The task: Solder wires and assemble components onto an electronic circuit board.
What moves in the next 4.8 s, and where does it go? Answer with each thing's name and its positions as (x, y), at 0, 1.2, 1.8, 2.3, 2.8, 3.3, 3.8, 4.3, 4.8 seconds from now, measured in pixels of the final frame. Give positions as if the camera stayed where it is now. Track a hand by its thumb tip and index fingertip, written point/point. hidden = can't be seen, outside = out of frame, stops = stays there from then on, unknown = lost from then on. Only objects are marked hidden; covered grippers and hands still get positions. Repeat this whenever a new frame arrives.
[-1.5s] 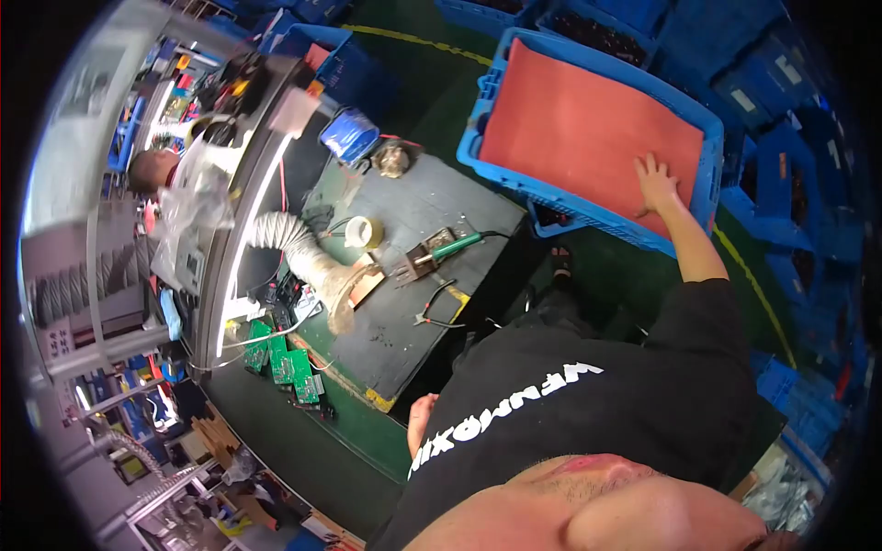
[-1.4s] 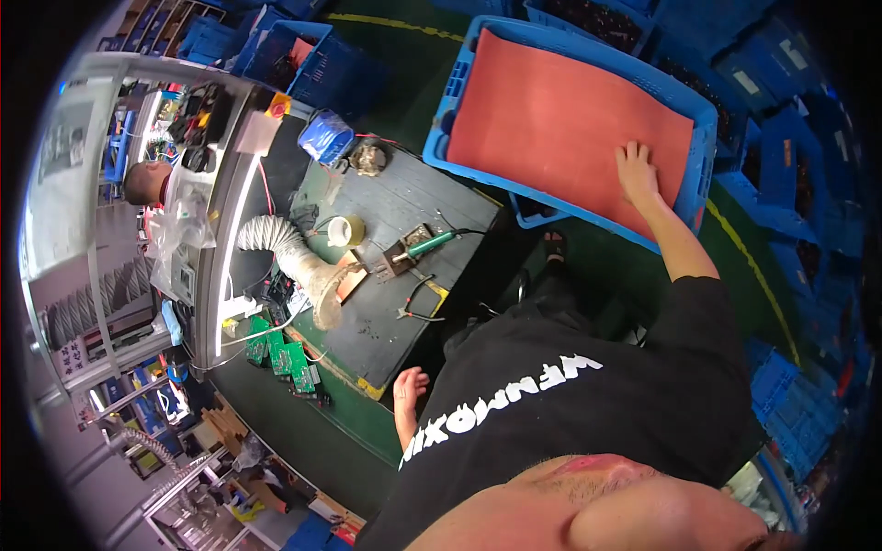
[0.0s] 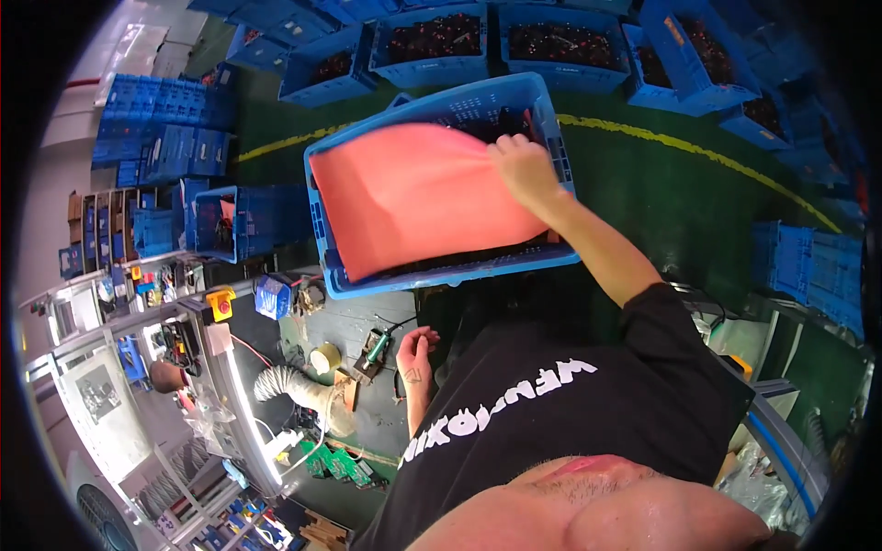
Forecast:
red foam sheet: (425, 197) (590, 23) (558, 25) stops
left hand: (423, 335)/(426, 327) (453, 280)/(447, 269) (465, 265)/(445, 243) (420, 263)/(386, 221) (387, 227)/(382, 202) (386, 229)/(386, 210) (389, 232)/(386, 209) (395, 245)/(384, 215) (395, 248)/(384, 215)
right hand: (504, 159)/(500, 151) (613, 38)/(612, 42) (620, 105)/(617, 103) (455, 247)/(408, 210) (428, 243)/(402, 212) (427, 244)/(406, 214) (428, 244)/(409, 217) (431, 233)/(411, 214) (428, 235)/(404, 220)

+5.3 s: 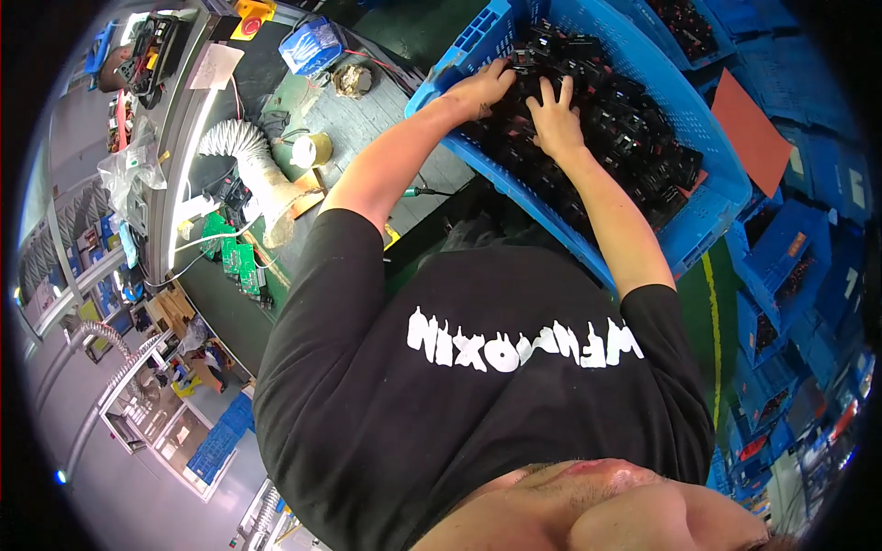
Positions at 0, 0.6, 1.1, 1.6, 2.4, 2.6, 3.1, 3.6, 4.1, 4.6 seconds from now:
bunch of black plastic panels: (529, 76) (549, 60) (583, 48) (422, 31) (235, 206) (234, 200) (240, 180) (239, 201) stops
left hand: (486, 109)/(512, 75) (493, 80)/(517, 42) (526, 61)/(547, 13) (387, 70)/(369, 25) (229, 202)/(209, 191) (207, 192)/(202, 185) (220, 182)/(216, 179) (257, 233)/(250, 225) (352, 273)/(346, 260) (411, 212)/(415, 194)
right hand: (540, 136)/(530, 100) (575, 116)/(555, 81) (627, 102)/(600, 59) (525, 68)/(446, 46) (256, 184)/(222, 197) (249, 178)/(218, 189) (251, 166)/(228, 167) (261, 183)/(245, 187) (489, 91)/(480, 78) (580, 207)/(583, 134)

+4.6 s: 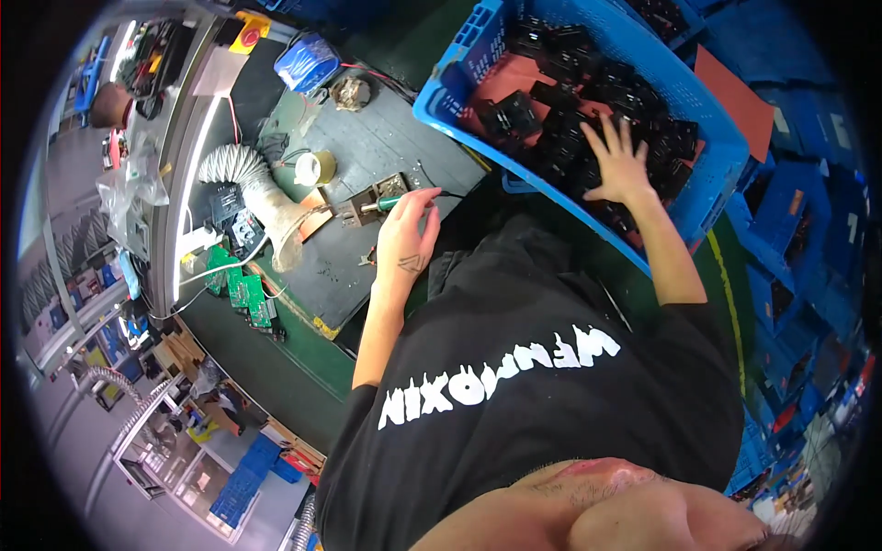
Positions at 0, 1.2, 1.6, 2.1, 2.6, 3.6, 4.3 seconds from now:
black plastic socket panel: hidden (571, 129) (578, 131) (600, 113) (645, 37) (228, 218) (216, 247)
left hand: (431, 210)/(434, 192) (446, 331)/(445, 328) (455, 333)/(455, 334) (421, 327)/(423, 325) (423, 332)/(426, 329) (453, 345)/(457, 342) (425, 339)/(426, 336)
right hand: (593, 195)/(586, 122) (578, 155)/(571, 120) (591, 147)/(581, 109) (624, 112)/(625, 89) (672, 48)/(678, 28) (234, 206)/(219, 186) (259, 239)/(246, 237)

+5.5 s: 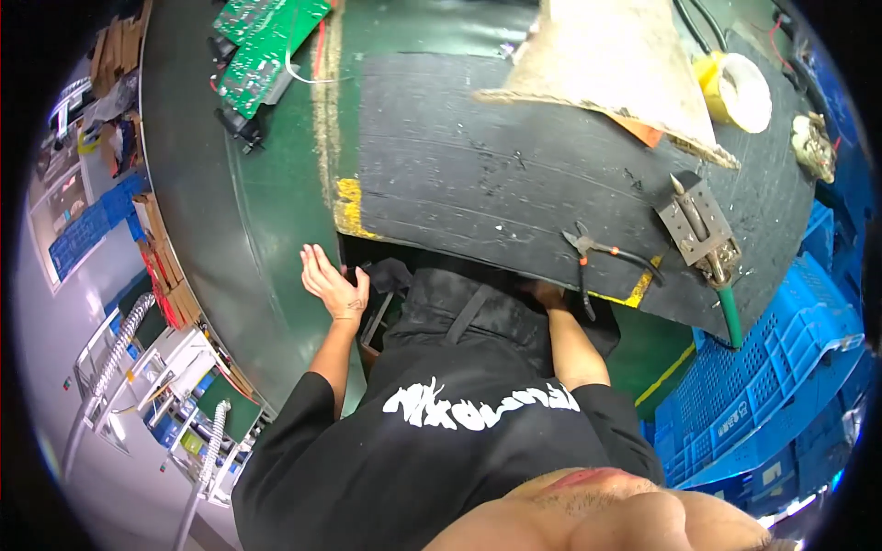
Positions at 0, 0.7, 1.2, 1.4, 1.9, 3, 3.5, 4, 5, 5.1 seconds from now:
green circuit board with heatsink and fan: (265, 66) (265, 66) (265, 66) (265, 66) (274, 48) (285, 204) (304, 189) (300, 183) (356, 212) (361, 211)
left hand: (355, 267)/(314, 245) (367, 256)/(323, 233) (310, 153)/(237, 144) (299, 84)/(224, 59) (288, 68)/(241, 38) (295, 227)/(263, 181) (326, 195)/(309, 140) (306, 188)/(335, 128) (334, 198)/(374, 180) (340, 193)/(377, 187)
right hand: (516, 284)/(531, 253) (535, 226)/(540, 217) (543, 215)/(549, 224) (572, 253)/(582, 253) (582, 336)/(592, 329) (488, 311)/(487, 273) (484, 309)/(487, 281) (507, 317)/(509, 294) (420, 170)/(419, 144) (425, 169)/(427, 145)

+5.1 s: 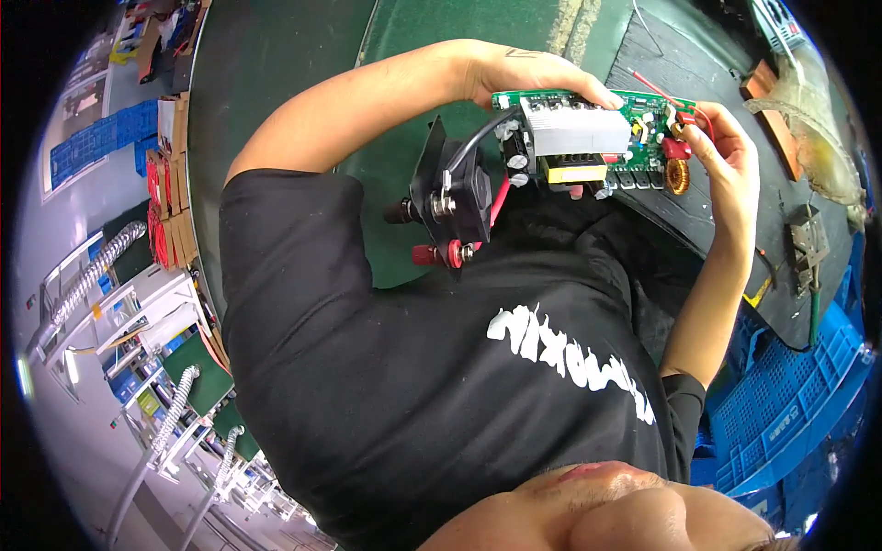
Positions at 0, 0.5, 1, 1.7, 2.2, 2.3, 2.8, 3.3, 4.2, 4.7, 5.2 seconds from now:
green circuit board with heatsink and fan: (595, 139) (588, 151) (606, 125) (415, 20) (427, 26) (434, 25) (526, 25) (613, 64) (601, 100) (589, 94) (586, 84)
left hand: (613, 105)/(613, 123) (592, 105)/(603, 121) (594, 71)/(647, 145) outside outside outside outside/(561, 21) (599, 40)/(627, 59) (554, 73)/(565, 52) (548, 147)/(563, 66) (565, 115)/(565, 67)
right hand: (683, 127)/(680, 109) (678, 130)/(678, 102) (682, 218)/(714, 133) (744, 231)/(751, 201) (736, 239)/(743, 218) (736, 240)/(744, 221) (705, 249)/(722, 224) (583, 243)/(597, 200) (471, 151)/(497, 117) (591, 238)/(603, 216) (725, 328)/(728, 316)

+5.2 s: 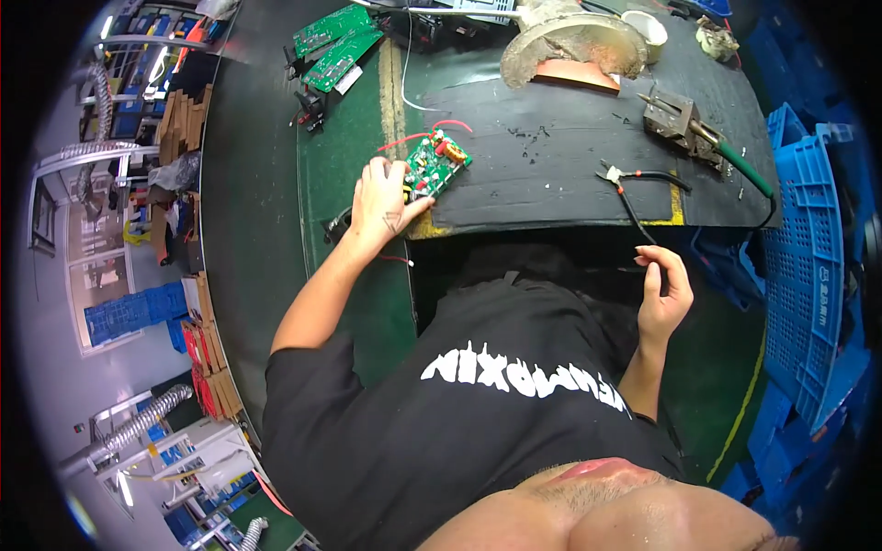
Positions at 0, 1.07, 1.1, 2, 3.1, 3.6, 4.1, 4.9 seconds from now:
green circuit board with heatsink and fan: (425, 171) (464, 179) (461, 183) (454, 174) (458, 176) (458, 176) (447, 176) (446, 178)
black vented plastic panel: hidden hidden hidden hidden (447, 24) (560, 130) (539, 112) (525, 115)
left hand: (427, 200)/(406, 169) (464, 227)/(454, 142) (460, 230)/(450, 147) (461, 210)/(443, 131) (445, 47)/(435, 45) (522, 207)/(532, 192) (512, 160)/(495, 124) (513, 152)/(504, 113)
right hand: (653, 263)/(646, 250) (592, 283)/(599, 266) (591, 281)/(598, 264) (569, 258)/(580, 251) (645, 319)/(630, 308) (580, 143)/(576, 119) (565, 122)/(558, 111) (545, 103)/(542, 82)

